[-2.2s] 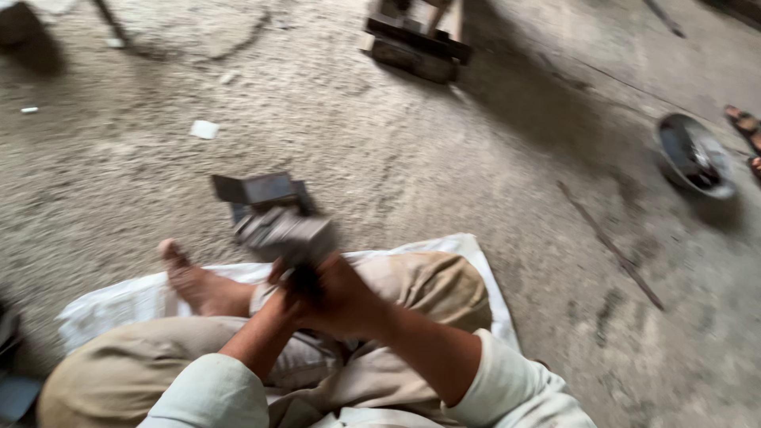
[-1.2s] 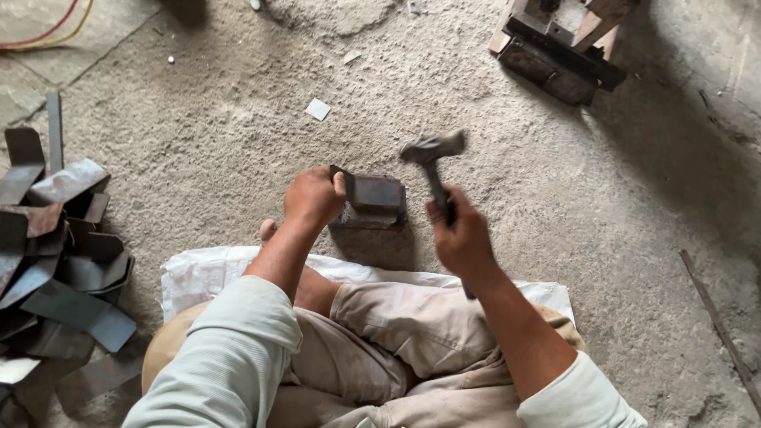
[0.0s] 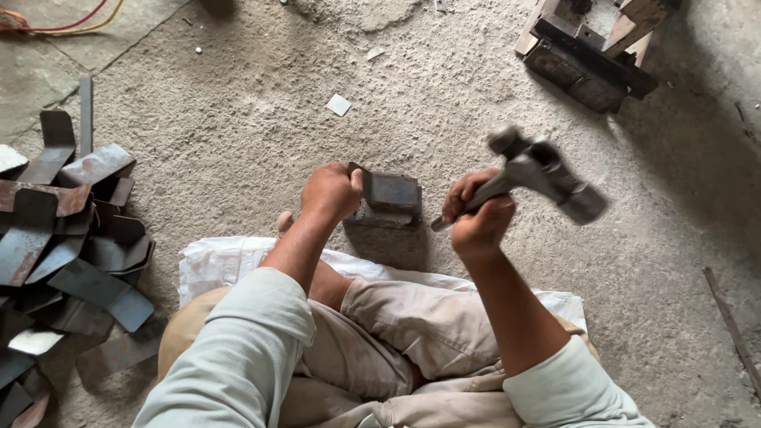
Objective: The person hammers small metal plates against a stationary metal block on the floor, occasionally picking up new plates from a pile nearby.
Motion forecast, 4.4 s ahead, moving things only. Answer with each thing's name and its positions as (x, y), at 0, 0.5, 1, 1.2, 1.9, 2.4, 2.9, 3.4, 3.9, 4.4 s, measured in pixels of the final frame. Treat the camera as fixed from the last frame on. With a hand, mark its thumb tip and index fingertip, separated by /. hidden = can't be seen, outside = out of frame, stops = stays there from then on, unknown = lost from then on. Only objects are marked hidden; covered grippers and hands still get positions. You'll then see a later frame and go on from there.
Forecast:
ball-peen hammer: (499, 185) (476, 177) (495, 188) (418, 181) (492, 178) (489, 169) (418, 200) (438, 184) (487, 188) (475, 198)
bent metal plate: (385, 189) (382, 188) (379, 190) (377, 185) (373, 183) (370, 181) (367, 183) (356, 185) (366, 175) (376, 188)
left hand: (357, 172)/(350, 178) (355, 172)/(349, 176) (352, 170)/(345, 175) (349, 167)/(342, 173) (344, 168)/(339, 172) (341, 165)/(334, 169) (339, 164)/(329, 167) (326, 166)/(321, 173) (332, 164)/(329, 174) (349, 167)/(342, 175)
right hand: (480, 203)/(453, 192) (461, 192)/(442, 200) (475, 199)/(456, 200) (427, 190)/(426, 211) (477, 196)/(455, 202) (468, 186)/(454, 198) (425, 201)/(432, 215) (436, 190)/(439, 203) (483, 182)/(476, 183) (451, 197)/(451, 197)

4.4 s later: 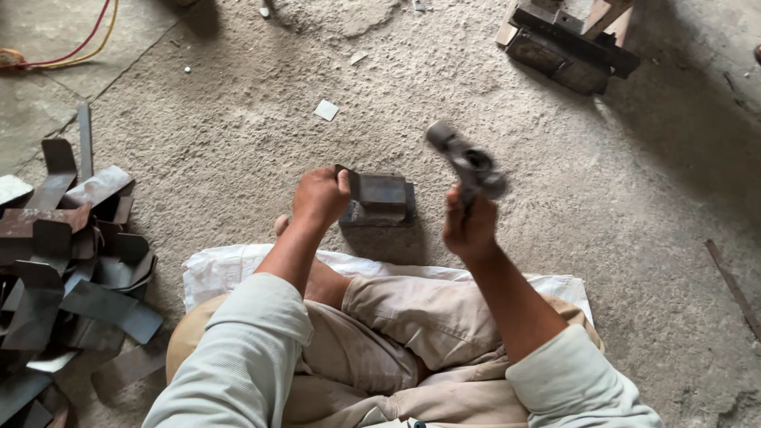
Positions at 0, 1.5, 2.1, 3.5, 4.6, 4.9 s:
ball-peen hammer: (468, 190) (449, 186) (428, 187) (425, 227) (465, 229) (454, 238)
bent metal plate: (372, 188) (364, 185) (358, 181) (459, 162) (530, 148) (530, 148)
left hand: (343, 170)/(337, 177) (336, 169)/(328, 176) (331, 165)/(325, 172) (433, 169)/(439, 187) (112, 240)/(68, 233) (215, 167)/(208, 177)
right hand: (444, 192)/(444, 191) (430, 194)/(438, 195) (420, 194)/(424, 200) (420, 232)/(426, 237) (450, 231)/(460, 235) (441, 238)/(452, 242)

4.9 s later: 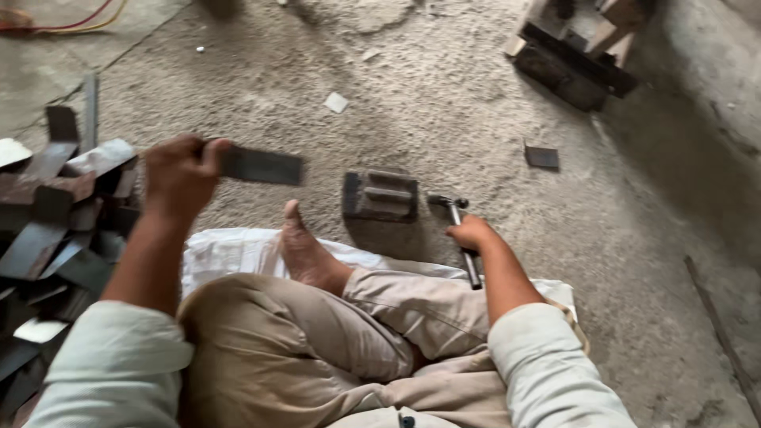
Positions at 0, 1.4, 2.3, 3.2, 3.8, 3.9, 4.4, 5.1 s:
ball-peen hammer: (461, 232) (482, 190) (476, 196) (455, 189) (434, 187) (456, 167) (433, 176) (456, 197)
bent metal plate: (252, 164) (398, 180) (384, 149) (390, 175) (387, 176) (386, 176) (386, 173) (389, 190)
left hand: (230, 144)/(221, 154) (372, 156)/(379, 152) (382, 186)/(369, 146) (384, 202)/(381, 206) (383, 204)/(374, 207) (382, 204)/(374, 207) (381, 202)/(373, 205) (381, 165)/(396, 157)
right hand: (448, 231)/(459, 236) (465, 203)/(468, 204) (460, 206)/(464, 206) (446, 209)/(451, 206) (434, 202)/(442, 204) (447, 197)/(453, 201) (431, 202)/(439, 204) (445, 199)/(448, 207)

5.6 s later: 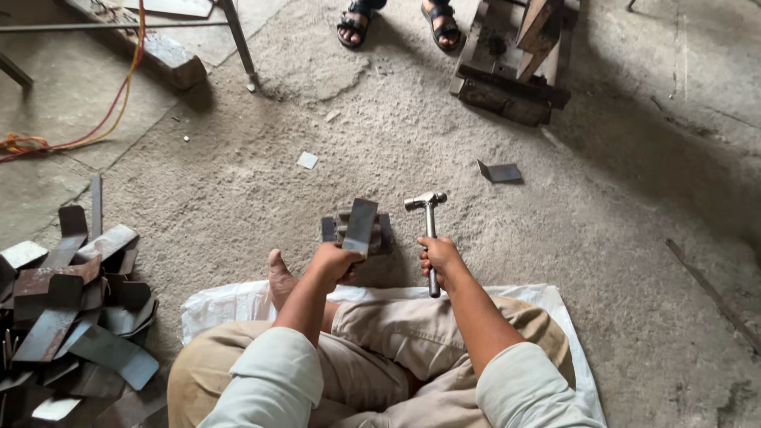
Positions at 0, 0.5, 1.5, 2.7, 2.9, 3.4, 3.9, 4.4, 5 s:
ball-peen hammer: (430, 232) (424, 228) (409, 227) (413, 207) (454, 215) (421, 226) (431, 227) (436, 215) (417, 216)
bent metal plate: (359, 228) (354, 223) (359, 218) (353, 220) (355, 222) (351, 218) (344, 212) (338, 222) (338, 217)
left hand: (363, 255)/(359, 254) (328, 215)/(325, 221) (331, 210)/(325, 218) (324, 214)/(318, 222) (325, 214)/(318, 223) (323, 212)/(314, 220) (312, 211)/(311, 227) (311, 209)/(307, 222) (310, 206)/(306, 215)
right hand: (421, 240)/(425, 245) (417, 241)/(420, 248) (397, 243)/(403, 240) (410, 233)/(416, 238) (424, 232)/(428, 231) (411, 243)/(419, 241) (424, 244)/(428, 252) (429, 233)/(430, 241) (413, 234)/(422, 233)

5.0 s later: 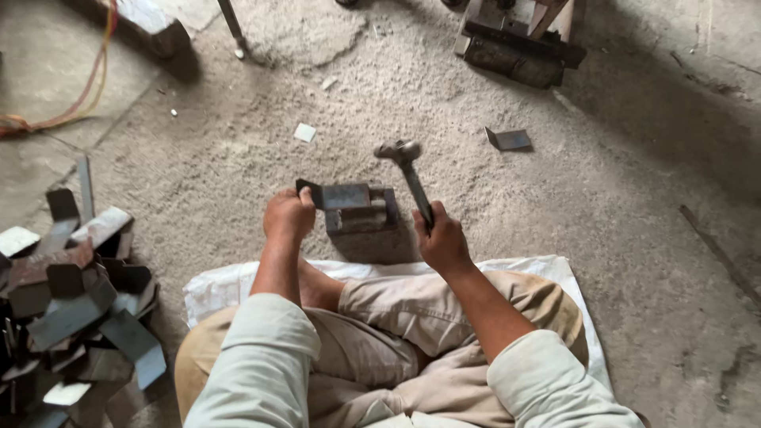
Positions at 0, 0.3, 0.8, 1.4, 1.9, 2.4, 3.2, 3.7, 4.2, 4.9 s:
ball-peen hammer: (419, 193) (399, 203) (400, 198) (408, 193) (409, 188) (421, 219) (412, 234) (444, 228) (438, 233) (427, 236)
bent metal plate: (335, 195) (335, 193) (334, 197) (332, 197) (329, 194) (330, 194) (497, 159) stops
bent metal plate: hidden hidden hidden hidden hidden hidden hidden hidden (55, 284) (365, 204)
left hand: (305, 186)/(301, 194) (306, 185)/(300, 197) (305, 191)/(300, 198) (305, 187)/(297, 195) (298, 188)/(299, 202) (304, 189)/(299, 205) (371, 198)/(356, 189) (84, 271)/(71, 281) (111, 281)/(105, 286) (335, 202)/(344, 196)
right hand: (415, 211)/(424, 210) (407, 220)/(417, 218) (402, 219)/(412, 217) (408, 214)/(416, 212) (408, 213)/(417, 216) (412, 222)/(415, 233) (402, 237)/(407, 243) (430, 224)/(428, 227) (425, 233)/(432, 239) (418, 235)/(424, 241)

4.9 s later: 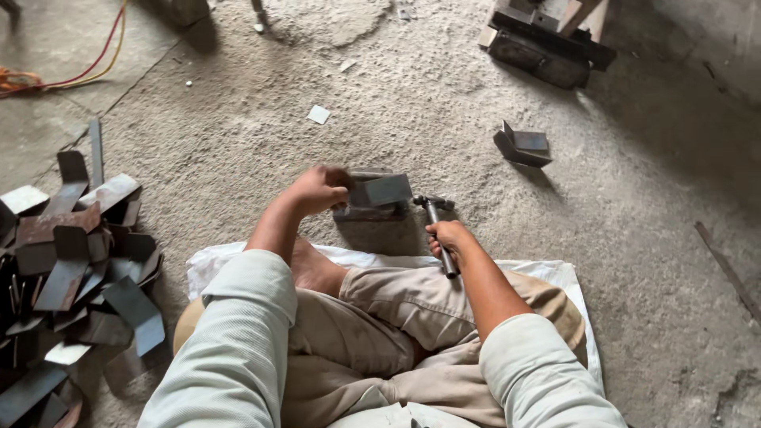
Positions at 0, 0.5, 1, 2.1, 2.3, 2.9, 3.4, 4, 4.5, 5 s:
ball-peen hammer: (438, 229) (448, 219) (564, 207) (464, 140) (546, 184) (531, 186) (536, 152) (495, 156) (444, 168) (405, 195)
bent metal plate: (378, 190) (377, 195) (372, 179) (370, 184) (371, 184) (366, 182) (363, 178) (360, 181) (359, 177) (355, 178)
left hand: (348, 186)/(357, 180) (353, 186)/(346, 189) (345, 179)/(337, 185) (343, 181)/(337, 185) (342, 181)/(334, 183) (339, 179)/(333, 181) (334, 176)/(325, 181) (331, 178)/(322, 181) (329, 175)/(320, 177) (325, 174)/(317, 174)
right hand: (429, 227)/(435, 234) (441, 213)/(440, 217) (493, 211)/(510, 198) (448, 184)/(440, 187) (477, 199)/(470, 197) (468, 200)/(464, 205) (471, 194)/(466, 196) (452, 198)/(453, 200) (431, 205)/(433, 207) (407, 218)/(415, 213)

